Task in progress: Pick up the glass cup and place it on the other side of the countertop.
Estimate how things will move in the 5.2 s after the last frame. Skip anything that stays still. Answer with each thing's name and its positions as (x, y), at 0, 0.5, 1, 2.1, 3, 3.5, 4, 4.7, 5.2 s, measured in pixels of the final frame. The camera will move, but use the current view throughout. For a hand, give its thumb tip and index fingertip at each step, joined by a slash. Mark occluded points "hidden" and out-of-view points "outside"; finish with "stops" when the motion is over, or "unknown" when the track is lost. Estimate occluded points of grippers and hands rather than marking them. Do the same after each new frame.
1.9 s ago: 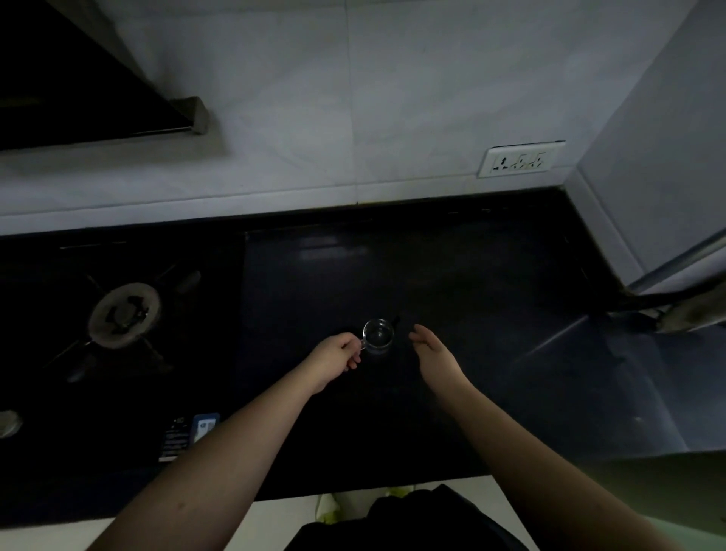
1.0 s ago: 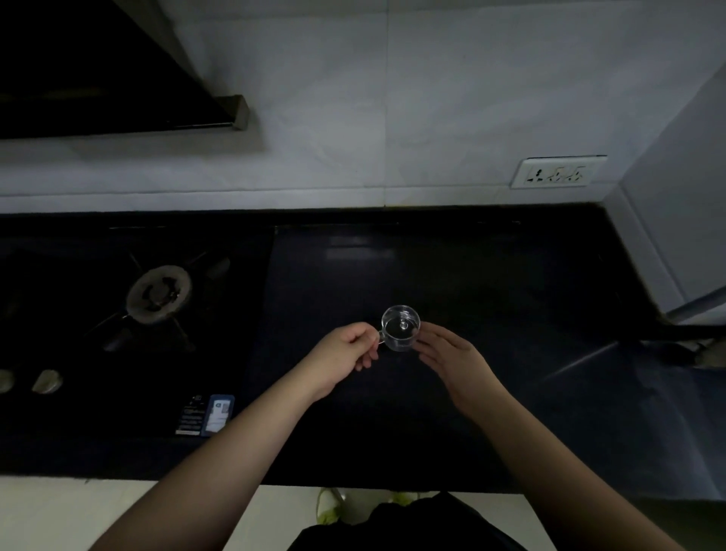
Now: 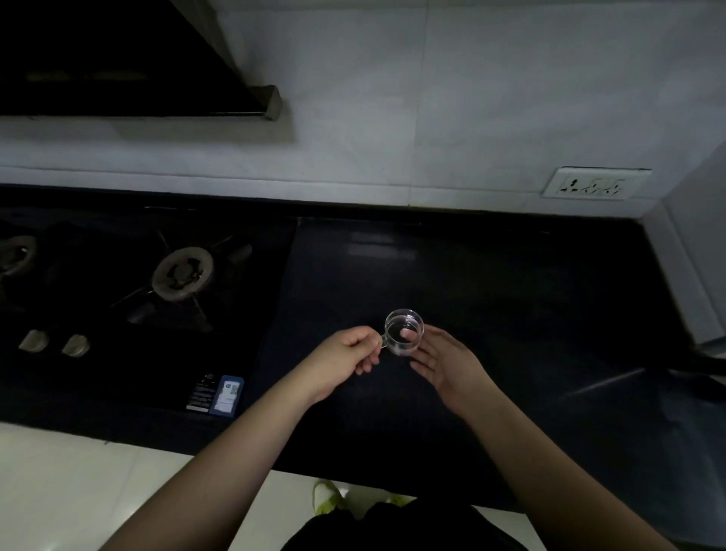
small clear glass cup with handle: (404, 332) (351, 342) (223, 418) outside outside outside outside outside outside
left hand: (377, 336)/(380, 356) (323, 350)/(328, 370) (190, 436)/(190, 464) outside outside outside outside outside outside
right hand: (408, 332)/(411, 326) (354, 344)/(361, 333) (237, 417)/(240, 405) outside outside outside outside outside outside

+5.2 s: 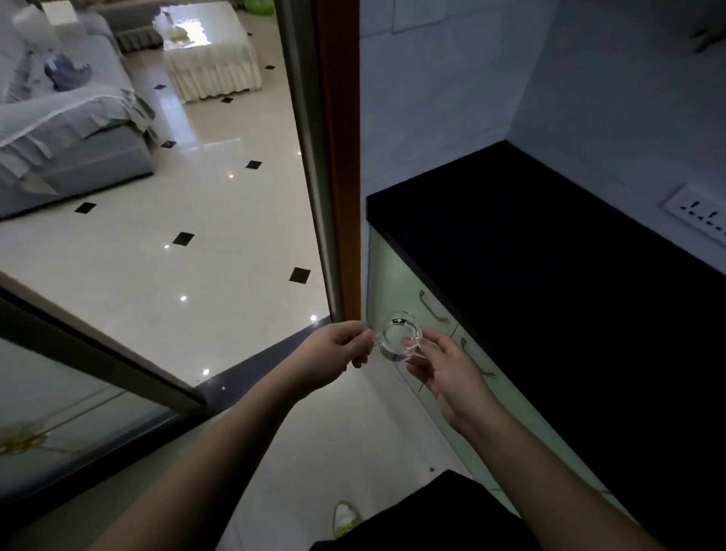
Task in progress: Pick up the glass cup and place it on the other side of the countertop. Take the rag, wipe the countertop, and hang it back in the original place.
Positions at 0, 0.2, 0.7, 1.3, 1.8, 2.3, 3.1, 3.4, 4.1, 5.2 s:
small clear glass cup with handle: (399, 336) (410, 314) (440, 261) (448, 231) (442, 216) (439, 211) (437, 202) (437, 200) (430, 195) (430, 195)
left hand: (370, 332)/(372, 354) (383, 305)/(383, 323) (423, 248)/(423, 259) (431, 216)/(431, 227) (427, 205)/(431, 211) (426, 203)/(429, 208) (423, 199)/(427, 202) (423, 195)/(426, 199) (415, 192)/(416, 189) (470, 213)/(478, 216)
right hand: (414, 342)/(410, 331) (421, 318)/(419, 309) (457, 263)/(449, 254) (462, 226)/(458, 221) (456, 210)/(453, 206) (453, 206)/(447, 206) (452, 194)/(446, 194) (447, 197)/(453, 193) (440, 196)/(448, 191) (489, 234)/(509, 236)

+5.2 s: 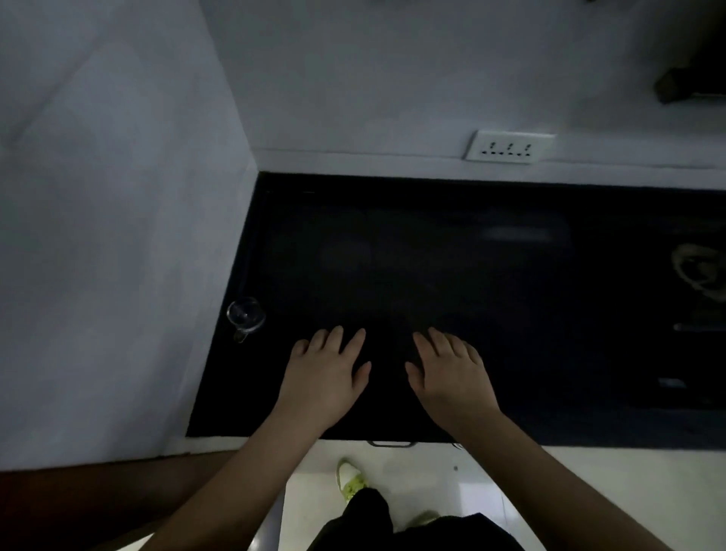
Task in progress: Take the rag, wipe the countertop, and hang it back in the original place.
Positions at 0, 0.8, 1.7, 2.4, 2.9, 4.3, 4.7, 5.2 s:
left hand: (368, 362)/(360, 331) outside outside outside outside outside outside outside
right hand: (407, 360)/(416, 328) outside outside outside outside outside outside outside

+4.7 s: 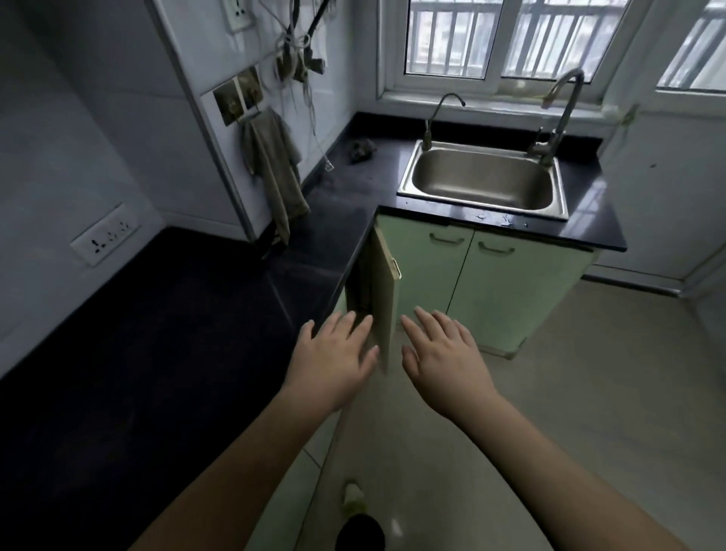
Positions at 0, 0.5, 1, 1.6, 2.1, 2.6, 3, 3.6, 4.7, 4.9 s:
grey-brown cloth rag: (276, 170) (276, 170) (276, 170) (268, 195) (269, 194) (269, 188) (269, 185) (272, 205) (198, 407) (168, 404)
left hand: (376, 341)/(371, 306) (316, 220)/(314, 199) (296, 159)/(285, 155) (249, 127)/(237, 121) (257, 138)/(247, 135) (251, 111)/(244, 108) (244, 111)/(242, 112) (223, 126)/(228, 125) (88, 409)/(64, 400) (41, 423)/(23, 412)
right hand: (405, 343)/(403, 313) (339, 220)/(342, 210) (304, 162)/(298, 144) (286, 116)/(268, 113) (278, 105)/(278, 109) (283, 84)/(277, 94) (284, 79)/(278, 88) (282, 88)/(277, 96) (179, 299)/(180, 301) (130, 283)/(128, 288)

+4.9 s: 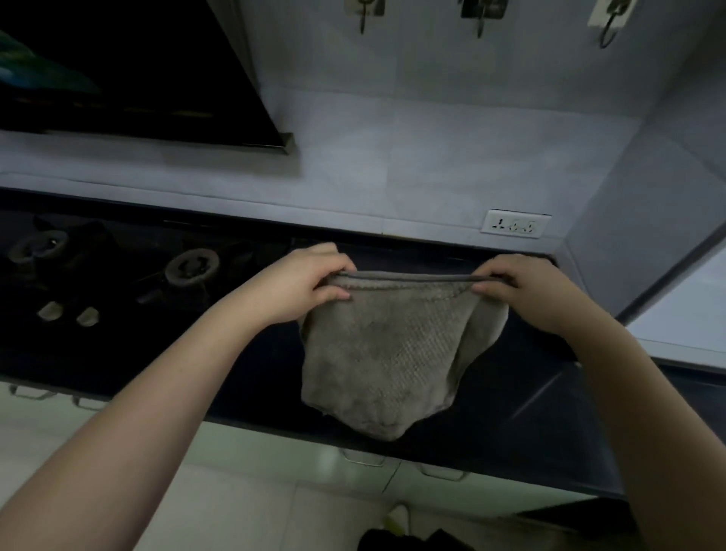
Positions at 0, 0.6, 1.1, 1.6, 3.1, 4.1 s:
grey-brown cloth rag: (391, 347) (404, 200) (389, 268) (391, 269) (379, 292) (356, 352)
left hand: (348, 296)/(353, 282) (362, 158)/(361, 153) (343, 262)/(342, 262) (348, 247)/(353, 250) (363, 302)/(364, 284) (342, 389)/(349, 360)
right hand: (471, 286)/(466, 287) (485, 174)/(473, 174) (440, 280)/(448, 280) (448, 276)/(442, 268) (379, 303)/(391, 285) (348, 379)/(371, 347)

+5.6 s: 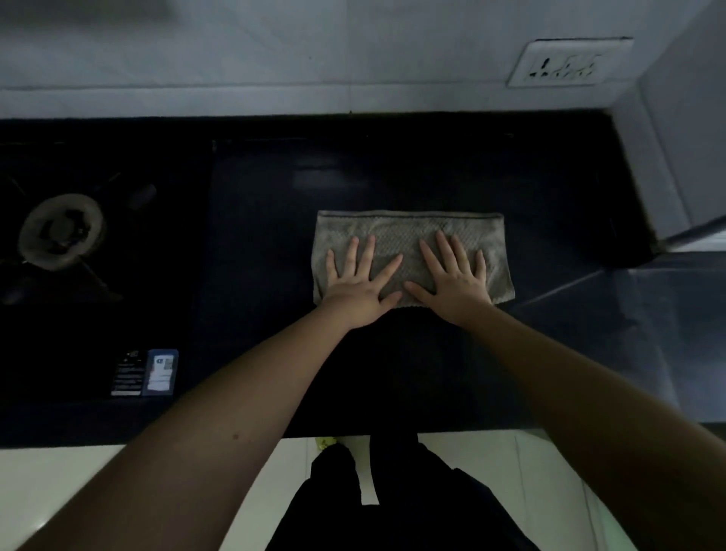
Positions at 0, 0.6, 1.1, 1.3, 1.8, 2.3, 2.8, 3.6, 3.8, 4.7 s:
grey-brown cloth rag: (411, 257) (447, 359) (482, 317) (492, 283) (502, 225) (502, 242) (486, 318) (469, 350) (469, 349) (488, 384)
left hand: (403, 291)/(398, 253) (435, 394)/(437, 346) (471, 355)/(470, 311) (482, 319)/(480, 278) (495, 259)/(492, 222) (490, 275)/(485, 238) (472, 353)/(469, 310) (443, 307)/(443, 277) (443, 303)/(431, 287) (476, 377)/(477, 360)
right hand: (407, 284)/(424, 240) (444, 387)/(469, 339) (480, 345)/(499, 295) (489, 307)/(508, 261) (497, 246)/(513, 206) (496, 262)/(512, 221) (480, 343)/(501, 296) (510, 295)/(507, 276) (503, 296)/(504, 279) (562, 391)/(558, 389)

